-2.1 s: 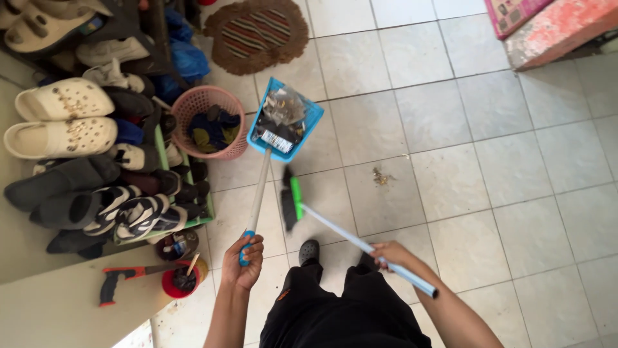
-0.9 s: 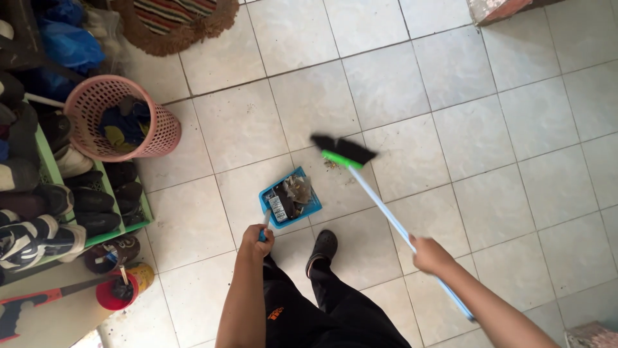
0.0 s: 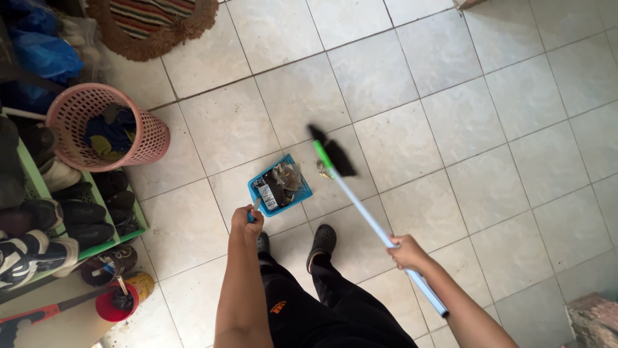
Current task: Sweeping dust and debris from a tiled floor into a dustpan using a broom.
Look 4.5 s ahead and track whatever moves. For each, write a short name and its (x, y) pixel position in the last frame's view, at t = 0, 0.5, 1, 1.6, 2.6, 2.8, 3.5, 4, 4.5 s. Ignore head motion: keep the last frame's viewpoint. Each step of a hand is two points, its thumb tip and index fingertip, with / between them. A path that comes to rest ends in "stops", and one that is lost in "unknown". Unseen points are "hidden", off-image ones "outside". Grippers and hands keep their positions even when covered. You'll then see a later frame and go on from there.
blue long-handled dustpan: (278, 187) (279, 187) (271, 190) (257, 201) (305, 180) (308, 173) (286, 104) (310, 50) outside
green broom with light blue handle: (367, 215) (395, 218) (358, 233) (357, 259) (393, 314) (366, 332) outside (251, 141) (354, 342)
left hand: (251, 205)/(252, 206) (255, 203)/(255, 204) (247, 209)/(247, 211) (233, 221)/(235, 223) (250, 227)/(246, 232) (245, 226)/(242, 234) (164, 146)/(159, 150) (161, 103)/(156, 107) (255, 66)/(250, 71)
right hand: (388, 251)/(387, 237) (427, 267)/(421, 249) (405, 286)/(396, 266) (381, 294)/(378, 279) outside outside outside (227, 189)/(239, 180) outside

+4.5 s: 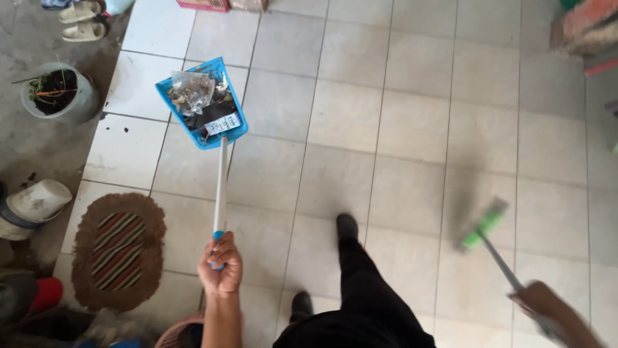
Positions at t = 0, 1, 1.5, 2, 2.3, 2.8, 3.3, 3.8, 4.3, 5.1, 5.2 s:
blue long-handled dustpan: (205, 106) (187, 6) outside outside outside outside (156, 117) (402, 267) (555, 313) outside outside
green broom with light blue handle: (503, 267) (438, 123) (300, 88) (319, 12) outside outside (240, 10) (317, 145) (437, 223) (249, 190) (271, 209)
left hand: (210, 241)/(212, 247) (204, 109)/(206, 112) (182, 66)/(187, 69) (171, 49)/(174, 50) (174, 47)/(177, 46) (208, 43)/(215, 45) (282, 105)/(290, 101) (450, 154)/(451, 148) (545, 195)/(540, 188) outside/(446, 343) outside/(437, 346)
right hand: (502, 292)/(510, 300) (466, 149)/(469, 152) (322, 105)/(329, 102) (362, 17)/(358, 19) outside outside outside (310, 108)/(314, 101) (409, 204)/(412, 206) (270, 175)/(267, 170) (286, 186)/(278, 186)

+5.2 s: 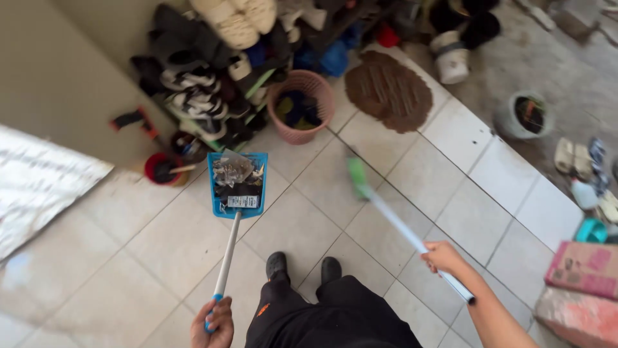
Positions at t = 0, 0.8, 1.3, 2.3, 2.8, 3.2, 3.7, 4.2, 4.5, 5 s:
blue long-handled dustpan: (238, 187) (316, 160) (397, 118) (580, 76) (591, 56) (592, 58) outside outside outside outside
green broom with light blue handle: (403, 226) (440, 200) (437, 170) (502, 285) (546, 141) (577, 166) (560, 230) outside outside (598, 211)
left hand: (213, 298)/(215, 301) (287, 265)/(287, 271) (356, 213)/(354, 219) (512, 82)/(508, 83) (527, 62)/(522, 63) (534, 65)/(529, 66) (578, 83)/(578, 83) outside outside outside
right hand: (421, 254)/(420, 245) (457, 221)/(456, 220) (464, 191)/(457, 189) (503, 299)/(502, 305) (538, 154)/(538, 155) (578, 196)/(579, 199) (556, 235)/(556, 240) outside outside/(616, 270) (583, 211)/(584, 215)

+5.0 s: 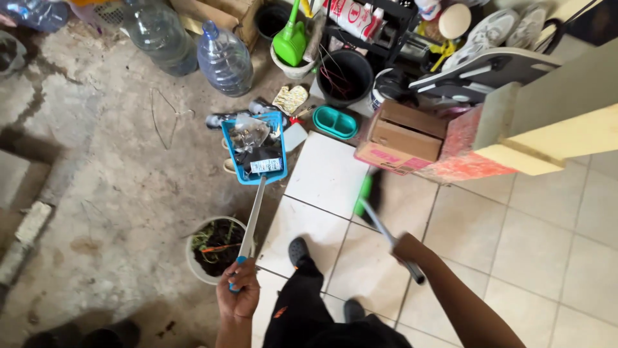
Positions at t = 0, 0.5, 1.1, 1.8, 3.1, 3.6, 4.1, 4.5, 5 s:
blue long-handled dustpan: (255, 150) (207, 130) (215, 126) (223, 133) (223, 133) (210, 145) (201, 171) (189, 174) (190, 188)
green broom with light blue handle: (382, 229) (334, 193) (346, 182) (386, 154) (387, 170) (319, 164) (333, 127) (305, 129) (340, 126)
teal double pet bowl: (335, 122) (335, 122) (284, 106) (316, 111) (316, 111) (280, 104) (282, 118) (271, 124) (264, 132)
white plastic bottle with red nozzle: (295, 135) (267, 127) (261, 158) stops
left hand: (232, 265)/(233, 270) (195, 232)/(195, 238) (200, 222)/(199, 227) (240, 231)/(242, 233) (244, 222)/(246, 225) (234, 243)/(237, 243) (231, 254)/(234, 256) (231, 259)/(234, 261) (229, 264)/(232, 268)
right hand: (395, 256)/(402, 260) (356, 228)/(353, 225) (378, 197)/(378, 208) (401, 159)/(404, 165) (414, 192)/(414, 190) (350, 188)/(353, 185) (354, 152)/(357, 146) (328, 149)/(330, 145) (370, 140)/(364, 139)

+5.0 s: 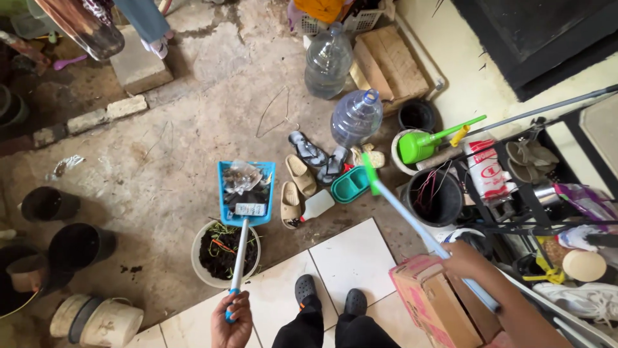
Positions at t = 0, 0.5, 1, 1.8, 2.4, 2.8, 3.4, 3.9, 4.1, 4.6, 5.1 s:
blue long-handled dustpan: (246, 194) (246, 184) (241, 195) (216, 209) (207, 216) (219, 221) (174, 225) (145, 206) (142, 198) (175, 166) (245, 149)
green broom with light blue handle: (417, 226) (362, 198) (340, 204) (304, 251) (356, 256) (346, 252) (304, 217) (286, 179) (278, 188) (272, 200) (342, 227)
teal double pet bowl: (351, 184) (351, 184) (270, 177) (252, 173) (242, 170) stops
white plastic bottle with red nozzle: (317, 205) (317, 205) (286, 222) (257, 227) (231, 219) (214, 213) stops
grey and black flip-flop: (308, 149) (308, 149) (257, 125) (244, 143) stops
grey and black flip-flop: (333, 165) (333, 165) (238, 153) (194, 199) stops
cream work gloves: (369, 157) (369, 157) (265, 143) (252, 173) stops
left hand: (231, 293)/(232, 299) (229, 305)/(231, 310) (229, 298)/(231, 300) (218, 328)/(220, 333) (203, 332)/(205, 335) (212, 343)/outside (203, 342)/outside (193, 307)/(199, 311) (168, 291)/(174, 296) (137, 260)/(137, 267) (190, 248)/(192, 253)
right hand: (441, 264)/(433, 256) (371, 231)/(372, 229) (376, 244)/(371, 229) (322, 273)/(326, 273) (395, 294)/(384, 284) (362, 277)/(364, 275) (333, 228)/(337, 228) (293, 161)/(298, 165) (286, 165)/(293, 171) (292, 200)/(295, 205) (363, 242)/(365, 246)

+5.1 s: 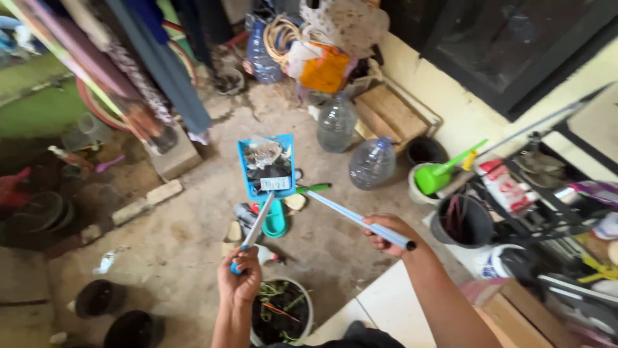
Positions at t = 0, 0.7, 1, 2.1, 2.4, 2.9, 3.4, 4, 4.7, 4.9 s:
blue long-handled dustpan: (267, 169) (308, 149) (303, 130) (262, 115) (255, 129) (274, 155) (313, 271) outside outside outside
green broom with light blue handle: (350, 214) (417, 187) (398, 161) (334, 139) (328, 133) (326, 136) (339, 185) (299, 276) (335, 261) (351, 280)
left hand: (239, 248)/(240, 251) (287, 217)/(288, 220) (275, 185)/(276, 187) (265, 173)/(267, 175) (275, 181)/(278, 183) (315, 197)/(319, 196) (381, 264)/(387, 263) outside outside outside
right hand: (368, 221)/(371, 226) (435, 194)/(436, 199) (422, 166)/(421, 171) (352, 134)/(349, 142) (340, 131)/(336, 139) (343, 132)/(338, 137) (350, 173)/(348, 176) (311, 252)/(310, 256) (334, 230)/(335, 228) (347, 248)/(347, 248)

